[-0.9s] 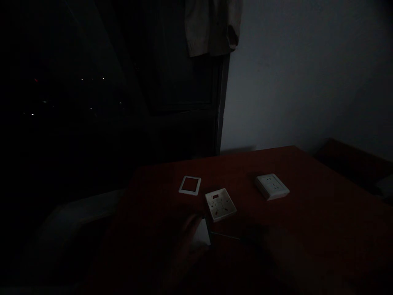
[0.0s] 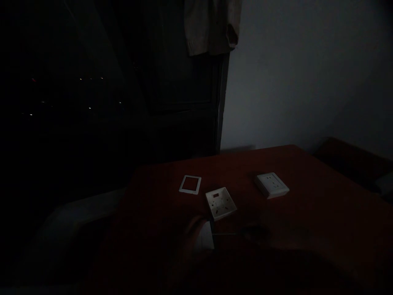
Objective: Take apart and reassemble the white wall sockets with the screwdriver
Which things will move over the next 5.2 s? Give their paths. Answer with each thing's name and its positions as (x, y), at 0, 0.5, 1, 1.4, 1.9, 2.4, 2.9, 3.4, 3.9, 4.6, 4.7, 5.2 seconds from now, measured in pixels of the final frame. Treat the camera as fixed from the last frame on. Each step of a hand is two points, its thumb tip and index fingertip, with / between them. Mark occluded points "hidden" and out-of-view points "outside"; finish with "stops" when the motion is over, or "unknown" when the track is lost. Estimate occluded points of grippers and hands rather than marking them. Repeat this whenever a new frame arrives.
green-handled screwdriver: (243, 233) (245, 245) (244, 248) (241, 242) (233, 229) (235, 241) (242, 240) (247, 232) (247, 212) (241, 207) (239, 201) (227, 209)
dark switch mechanism plate: (204, 237) (199, 239) (199, 239) (200, 238) (200, 240) (201, 239) (200, 239) (200, 239) (200, 239) (204, 239) (203, 238) (211, 218)
white switch rocker: (208, 235) (191, 198) (194, 181) stops
white switch rocker: (201, 239) (195, 239) (195, 239) (195, 236) (196, 239) (196, 239) (189, 189) (192, 185) stops
left hand: (207, 250)/(206, 222) (195, 203)/(192, 189) (198, 184)/(192, 176) (195, 241)/(197, 215) (194, 253)/(198, 223) (197, 255)/(199, 224) (193, 194)/(190, 181) (178, 206)/(178, 195) (159, 226)/(162, 215) (202, 260)/(207, 223) (201, 258)/(205, 221) (212, 231)/(210, 201)
right hand: (250, 235)/(246, 243) (252, 247)/(241, 245) (253, 252)/(240, 244) (249, 247)/(236, 247) (238, 238)/(232, 241) (243, 244)/(235, 250) (245, 239)/(239, 243) (251, 232)/(244, 238) (248, 212)/(243, 212) (241, 208)/(238, 205) (238, 204)/(235, 199) (227, 215)/(222, 207)

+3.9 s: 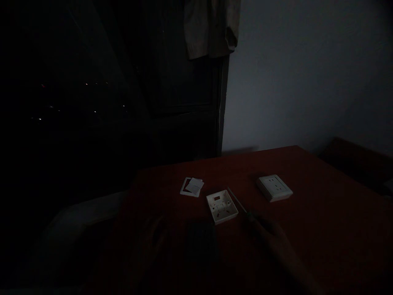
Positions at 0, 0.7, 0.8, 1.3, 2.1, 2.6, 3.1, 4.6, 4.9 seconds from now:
green-handled screwdriver: (249, 216) (243, 211) (242, 204) (229, 212) (232, 214) stops
dark switch mechanism plate: (202, 243) (205, 243) (205, 242) (212, 222) stops
white socket back box: (222, 206) (222, 206) (221, 206) (218, 213) (218, 224) (217, 225) stops
left hand: (160, 229)/(164, 218) (204, 265)/(209, 227) (202, 262)/(207, 225) (213, 235)/(212, 204) (219, 236)/(218, 209) (216, 236)/(217, 210) (211, 237)/(211, 207) (205, 239)/(208, 208) (204, 240)/(207, 209)
right hand: (251, 216)/(245, 215) (243, 211)/(240, 208) (240, 207)/(237, 202) (229, 219)/(223, 210) (231, 221)/(227, 215) stops

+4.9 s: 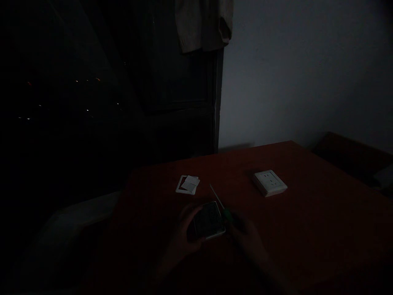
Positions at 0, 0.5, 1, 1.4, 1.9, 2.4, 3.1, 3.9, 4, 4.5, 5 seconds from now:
green-handled screwdriver: (227, 214) (229, 213) (228, 212) (229, 213) (229, 211) (229, 213) (229, 210) (240, 187) (238, 191) (234, 197) (232, 197)
left hand: (200, 238)/(203, 207) (161, 224)/(165, 214) (154, 224)/(159, 224) (171, 222)/(177, 221) (214, 214)/(221, 211) (214, 214)/(224, 211) (208, 217)/(213, 205) (209, 235)/(207, 208) stops
right hand: (226, 220)/(222, 211) (227, 218)/(224, 210) (227, 219)/(224, 211) (227, 219)/(224, 211) (227, 219)/(223, 212) (227, 218)/(222, 212) (230, 216)/(225, 208) (250, 189)/(248, 173) (245, 187)/(244, 173) (235, 189)/(237, 185) (229, 195)/(231, 188)

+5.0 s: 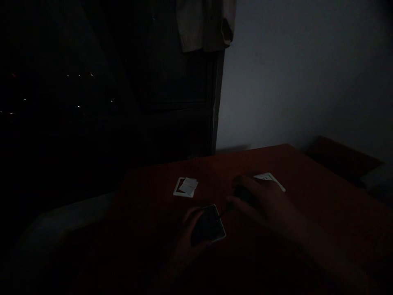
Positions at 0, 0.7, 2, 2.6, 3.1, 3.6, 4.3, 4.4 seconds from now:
green-handled screwdriver: (235, 201) (225, 196) (225, 195) (223, 194) (224, 194) (222, 197) (222, 196) (220, 193)
right hand: (231, 198)/(233, 191) (225, 199)/(219, 185) (221, 196)/(218, 183) (220, 197)/(212, 178) (220, 196)/(213, 178) (223, 201)/(211, 173) (225, 197)/(212, 172) (222, 197)/(211, 174)

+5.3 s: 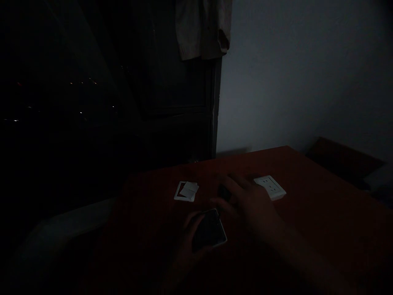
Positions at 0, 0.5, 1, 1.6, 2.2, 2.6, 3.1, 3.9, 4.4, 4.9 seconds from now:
green-handled screwdriver: (223, 197) (219, 198) (218, 200) (223, 196) (223, 198) (222, 198) (238, 196) (249, 208) stops
left hand: (210, 246)/(208, 215) (210, 245)/(207, 215) (209, 246)/(208, 215) (210, 246)/(208, 215) (210, 245)/(207, 215) (211, 245)/(208, 215) (186, 230)/(185, 211) (164, 232)/(172, 227) (191, 230)/(195, 233) (192, 229)/(201, 229)
right hand: (220, 198)/(213, 178) (223, 202)/(210, 177) (224, 203)/(208, 181) (219, 198)/(214, 180) (219, 199)/(216, 184) (220, 201)/(215, 185) (245, 188)/(246, 177) (259, 196)/(259, 189) (257, 199)/(257, 191) (256, 199)/(257, 190)

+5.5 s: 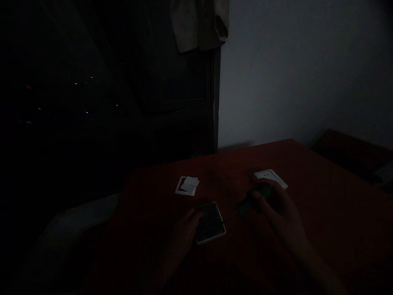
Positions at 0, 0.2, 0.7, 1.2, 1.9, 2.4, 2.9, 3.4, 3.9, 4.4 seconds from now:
green-handled screwdriver: (246, 205) (246, 205) (246, 205) (245, 204) (226, 196) (216, 198) (216, 200) (215, 200) (212, 202) (193, 200)
left hand: (191, 225)/(204, 215) (190, 227)/(205, 217) (193, 225)/(203, 216) (195, 224)/(204, 221) (197, 232)/(196, 210) (205, 241)/(198, 208) stops
right hand: (255, 194)/(256, 184) (254, 193)/(255, 184) (254, 193)/(255, 184) (251, 194)/(253, 184) (229, 191)/(231, 179) (218, 197)/(216, 183) (216, 199)/(215, 184) (216, 199)/(214, 184) (210, 203)/(207, 188) (191, 204)/(182, 186)

